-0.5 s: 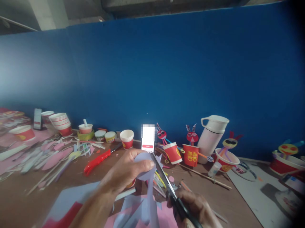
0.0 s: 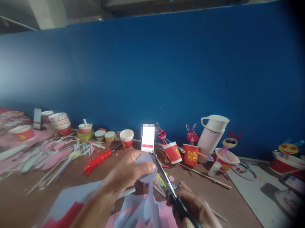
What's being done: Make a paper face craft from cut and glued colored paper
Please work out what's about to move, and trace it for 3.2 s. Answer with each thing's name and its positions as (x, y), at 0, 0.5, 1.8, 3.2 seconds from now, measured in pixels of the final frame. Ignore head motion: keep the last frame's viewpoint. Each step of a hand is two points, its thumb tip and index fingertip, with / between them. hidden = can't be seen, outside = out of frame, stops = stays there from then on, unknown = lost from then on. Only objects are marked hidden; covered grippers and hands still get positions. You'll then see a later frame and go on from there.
black-handled scissors: (172, 192) (172, 192) (171, 194) outside
pale blue paper sheet: (149, 193) (154, 190) (153, 190) (167, 200)
left hand: (155, 166)/(152, 171) (155, 166)/(155, 168) (151, 170)/(152, 170) (155, 212)/(160, 209)

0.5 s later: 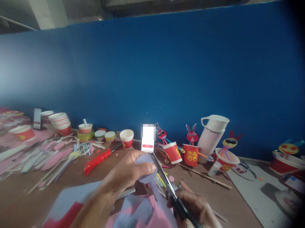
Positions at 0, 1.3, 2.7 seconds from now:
black-handled scissors: (172, 192) (171, 194) outside
pale blue paper sheet: (153, 190) (153, 190) (167, 200)
left hand: (155, 167)/(155, 168) (151, 170)/(152, 170) (155, 212)/(160, 209)
right hand: (175, 220)/(167, 216) outside/(171, 220) outside

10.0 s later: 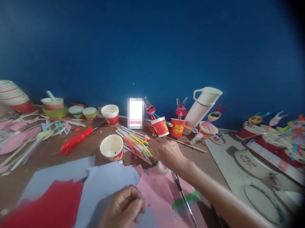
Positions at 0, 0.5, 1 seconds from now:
left hand: (145, 198)/(141, 209) (142, 194)/(138, 202) (141, 195)/(137, 200)
right hand: (152, 149)/(150, 148) (145, 140)/(145, 135) (150, 149)/(150, 152)

